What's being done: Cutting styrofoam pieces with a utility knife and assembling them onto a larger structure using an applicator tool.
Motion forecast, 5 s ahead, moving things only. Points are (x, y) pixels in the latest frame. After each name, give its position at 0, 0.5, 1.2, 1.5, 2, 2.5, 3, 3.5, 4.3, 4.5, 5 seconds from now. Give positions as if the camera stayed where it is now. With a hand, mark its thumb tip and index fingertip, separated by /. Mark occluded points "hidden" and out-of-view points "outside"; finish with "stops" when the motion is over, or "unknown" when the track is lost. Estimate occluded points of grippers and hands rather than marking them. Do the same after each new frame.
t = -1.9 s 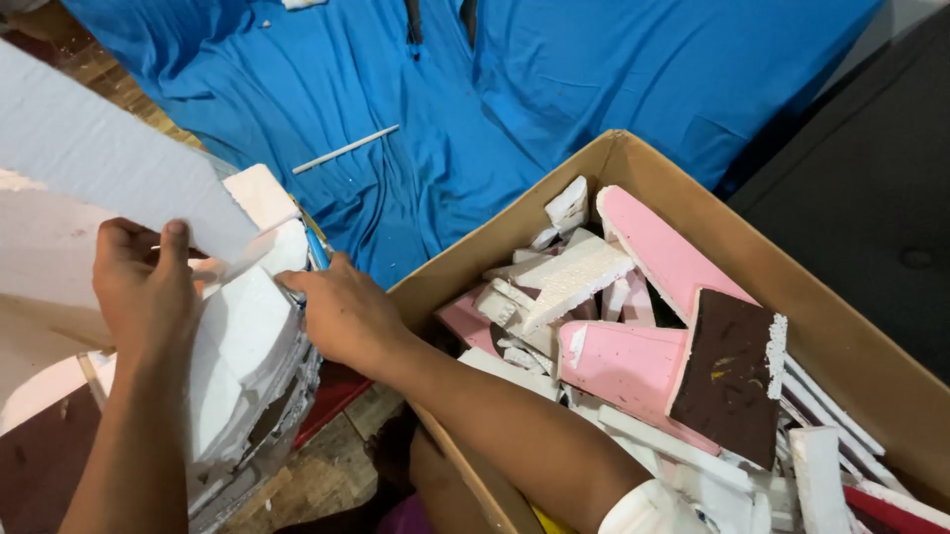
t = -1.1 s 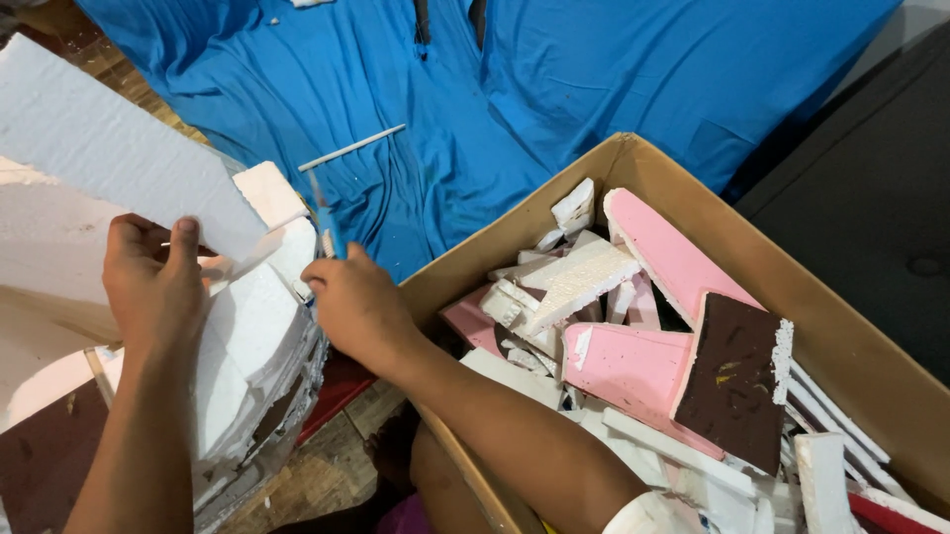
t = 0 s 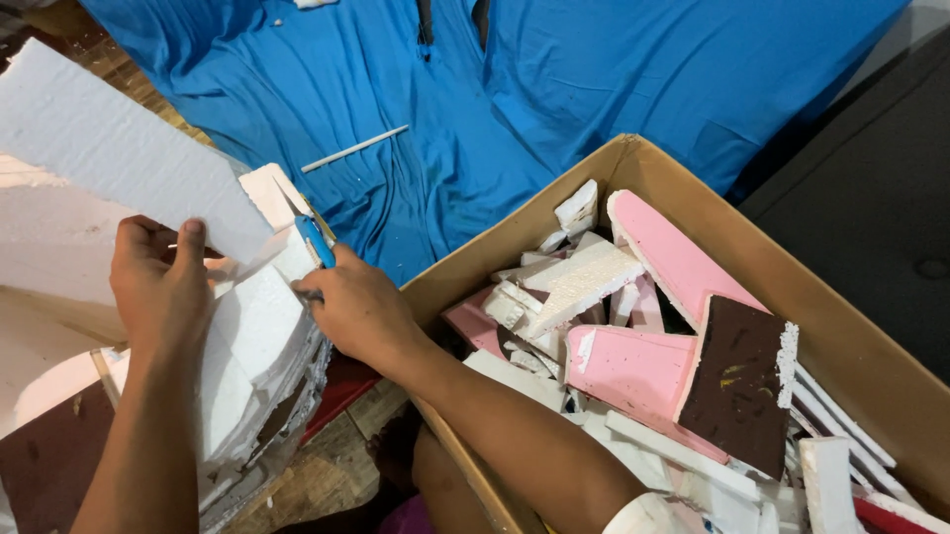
white styrofoam slab with angled corner: (128, 147) (125, 146) (130, 139) (136, 140) (135, 148) (143, 153) (137, 153) (142, 156) (131, 148) (127, 151) (102, 164)
blue utility knife: (313, 240) (305, 240) (317, 313) (319, 309) (325, 319) hidden hidden hidden (328, 247) (295, 234) (291, 231)
left hand: (189, 224)/(173, 233) (186, 224)/(172, 235) (188, 219)/(175, 233) (192, 219)/(178, 231) (184, 220)/(170, 233) (186, 222)/(170, 234) (183, 222)/(170, 231) (186, 224)/(172, 232) (188, 224)/(172, 233) (187, 225)/(170, 235) (162, 225)/(152, 232)
right hand: (318, 303)/(299, 288) (317, 296)/(299, 285) (356, 387)/(327, 310) (353, 386)/(326, 311) (360, 406)/(334, 331) (360, 403)/(337, 328) (365, 409)/(341, 333) (361, 409)/(340, 332) (335, 312)/(311, 265) (331, 297)/(331, 289) (318, 309)/(307, 285)

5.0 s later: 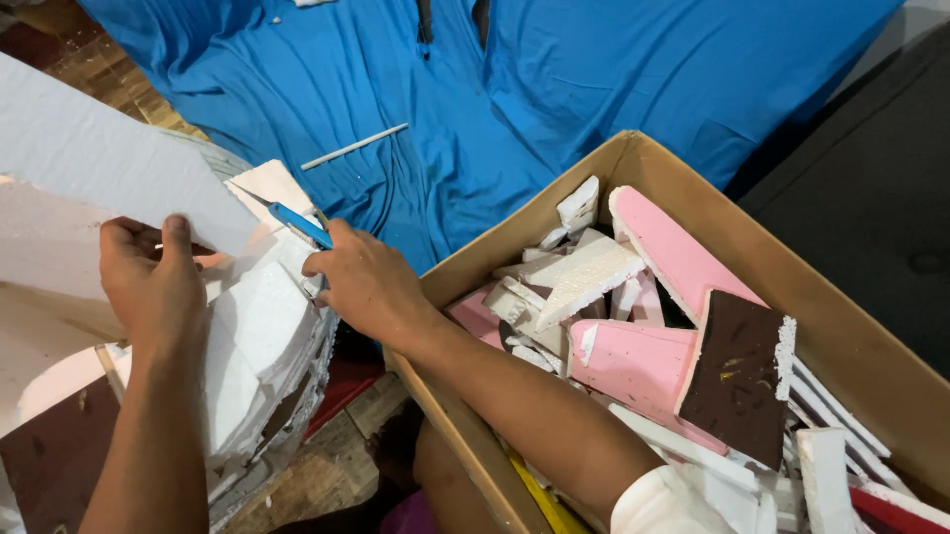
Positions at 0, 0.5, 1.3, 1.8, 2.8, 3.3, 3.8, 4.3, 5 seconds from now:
white styrofoam slab with angled corner: (110, 157) (111, 153) (112, 154) (151, 142) (305, 175) (315, 170) (303, 218) (290, 241) (293, 227)
blue utility knife: (298, 224) (319, 211) (328, 204) (345, 168) (392, 168) (400, 160) (377, 190) (353, 220) (356, 214)
left hand: (170, 219)/(160, 225) (168, 218)/(157, 232) (168, 218)/(159, 234) (207, 221)/(212, 233) (312, 285)/(278, 244) (297, 372)/(253, 278) (299, 376)/(258, 277) (314, 354)/(245, 273) (331, 307)/(290, 257)
right hand: (326, 302)/(314, 278) (325, 280)/(327, 284) (319, 299)/(327, 249) (307, 237)/(319, 217) (357, 217)/(365, 228) (363, 212)/(372, 224) (352, 240)/(366, 257) (356, 261)/(378, 283) (343, 259)/(376, 284)

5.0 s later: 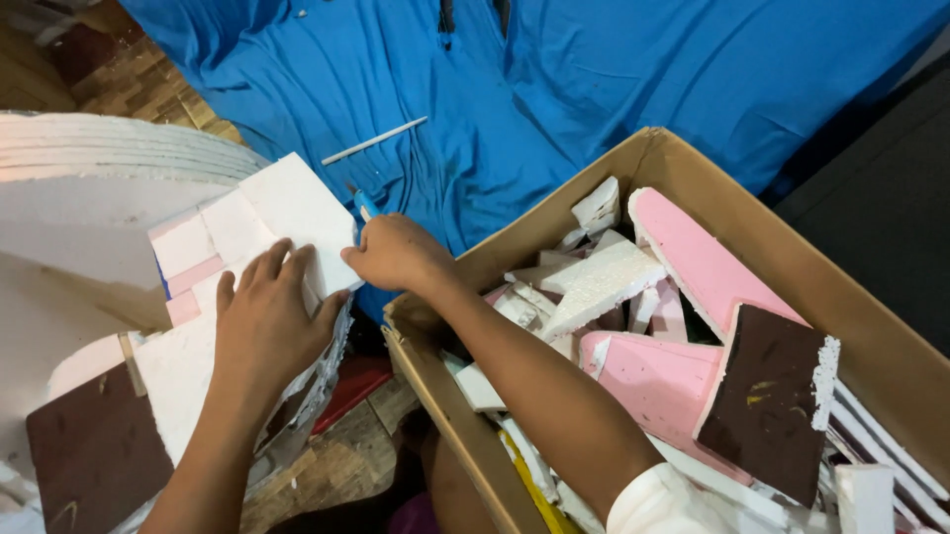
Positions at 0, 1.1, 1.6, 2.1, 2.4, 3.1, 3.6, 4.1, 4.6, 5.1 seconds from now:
white styrofoam slab with angled corner: (304, 220) (311, 206) (291, 216) (284, 216) (292, 209) (301, 212) (300, 213) (300, 215) (291, 217) (265, 231)
blue utility knife: (365, 206) (397, 170) (381, 171) (369, 182) (388, 168) (396, 222) (393, 222) (394, 222) (396, 211) (416, 204)
left hand: (342, 298)/(304, 249) (342, 285)/(301, 245) (334, 291)/(301, 255) (319, 293)/(286, 249) (327, 286)/(291, 245) (328, 294)/(288, 250) (335, 314)/(291, 244) (336, 290)/(291, 247) (330, 293)/(290, 246) (325, 301)/(276, 256)
right hand: (353, 251)/(384, 277) (386, 211)/(369, 198) (373, 211)/(354, 205) (370, 222)/(341, 214) (375, 216)/(366, 166) (412, 142)/(413, 142) (402, 145)/(410, 151) (396, 145)/(407, 152) (390, 148)/(403, 150) (404, 146)/(405, 179)

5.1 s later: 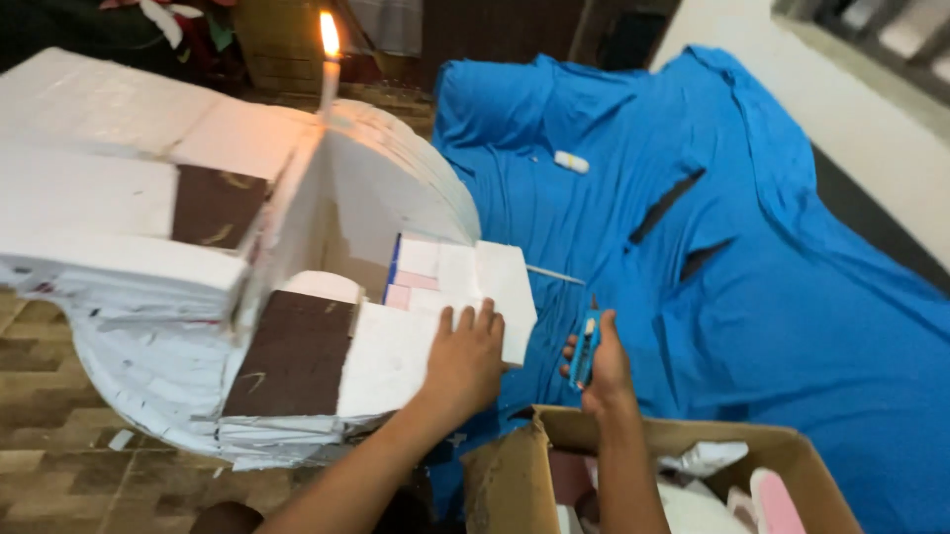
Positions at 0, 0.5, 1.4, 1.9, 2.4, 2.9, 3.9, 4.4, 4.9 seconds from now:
white styrofoam slab with angled corner: (506, 297) (500, 304) (694, 440) (716, 435) (606, 298) (566, 292) (549, 267) (563, 273) (544, 276)
blue utility knife: (585, 347) (553, 356) outside (672, 533) (571, 347) hidden hidden (556, 338) (569, 347)
large layered styrofoam structure: (252, 274) (252, 274) (252, 274) (252, 274) (296, 299) (305, 305) (293, 302) (293, 297) (275, 271)
left hand: (505, 371)/(495, 316) (497, 371)/(491, 328) outside (235, 516)/(247, 520) (52, 405)/(112, 407) (78, 401)/(148, 383) (148, 423)/(190, 406) (150, 416)/(192, 400) (126, 440)/(117, 444)
right hand: (615, 308)/(584, 324) (531, 329)/(538, 348) (721, 532)/(709, 513) (727, 507)/(688, 487) (606, 313)/(602, 322) (580, 304)/(574, 319) (566, 283)/(566, 281) (577, 298)/(569, 291) (572, 309)/(560, 308)

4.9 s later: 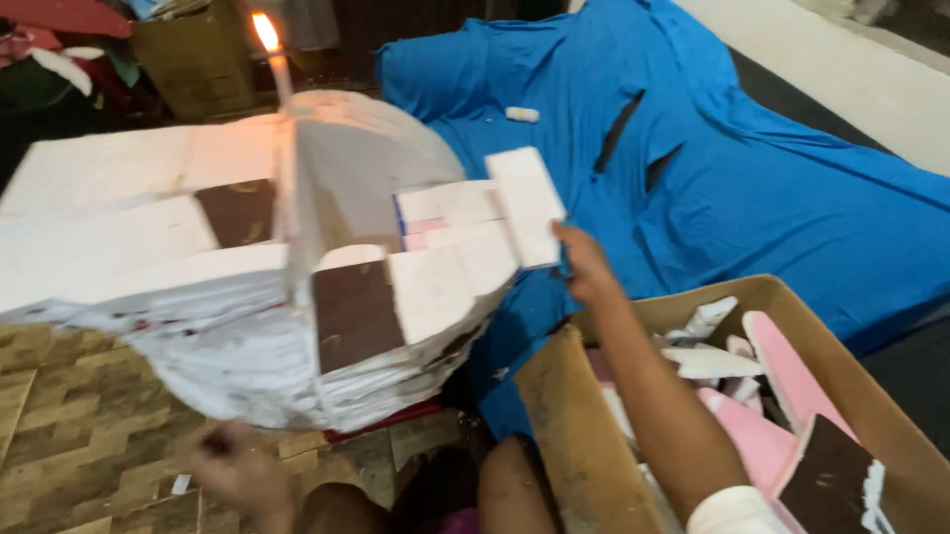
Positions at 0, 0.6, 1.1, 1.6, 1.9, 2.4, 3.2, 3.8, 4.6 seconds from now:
white styrofoam slab with angled corner: (527, 205) (530, 210) (525, 212) (540, 204) (539, 202) (535, 202) (570, 258) (788, 423) (825, 469)
blue utility knife: (564, 258) (570, 225) (564, 222) (581, 222) (616, 225) (600, 226) (638, 305) outside outside
left hand: (231, 420)/(225, 425) (450, 288)/(439, 278) (496, 254)/(477, 235) (558, 260)/(541, 217) (550, 260)/(534, 220) (537, 266)/(532, 219) (573, 370)/(547, 327) (676, 455)/(659, 407) (701, 503)/(680, 474)
right hand: (558, 225)/(548, 229) (554, 222)/(545, 240) (546, 220)/(542, 246) (583, 217)/(551, 236) (600, 218)/(574, 221) (562, 226)/(555, 235) (616, 330)/(604, 332) outside outside

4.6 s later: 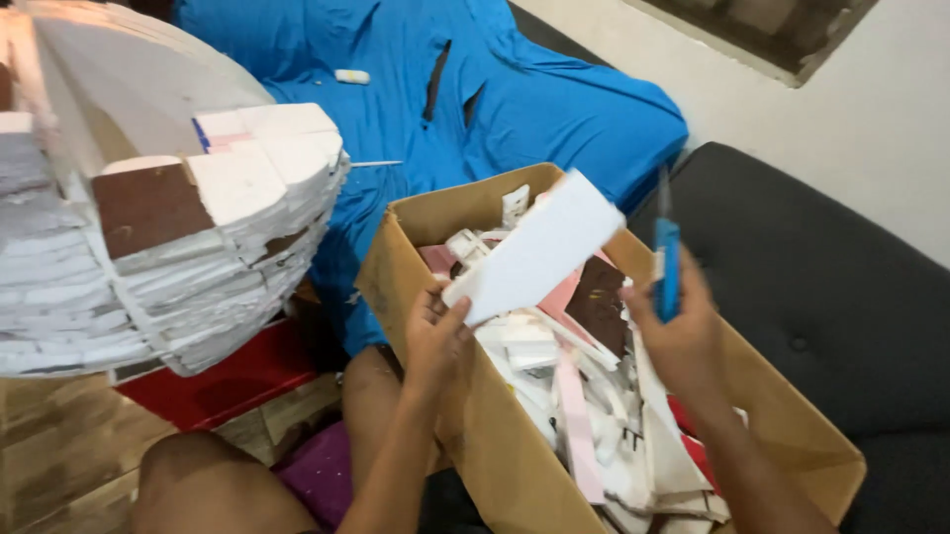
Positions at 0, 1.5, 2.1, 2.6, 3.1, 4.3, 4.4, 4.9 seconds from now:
white styrofoam slab with angled corner: (537, 249) (558, 275) (473, 234) (511, 257) (471, 169) (276, 125) stops
blue utility knife: (667, 264) (567, 331) (612, 314) (592, 322) (582, 193) (336, 102) (337, 105) (347, 111)
left hand: (464, 299)/(451, 287) (472, 320)/(468, 296) (465, 341)/(452, 329) (526, 370)/(513, 351) (395, 305)/(386, 282) (220, 133)/(195, 107) (219, 135)/(198, 110) (217, 137)/(198, 114)
right hand: (624, 294)/(670, 249) (566, 353)/(557, 292) (587, 341)/(597, 289) (566, 355)/(568, 322) (557, 228)/(571, 192) (331, 114)/(326, 105) (333, 116)/(328, 107) (335, 118)/(339, 114)

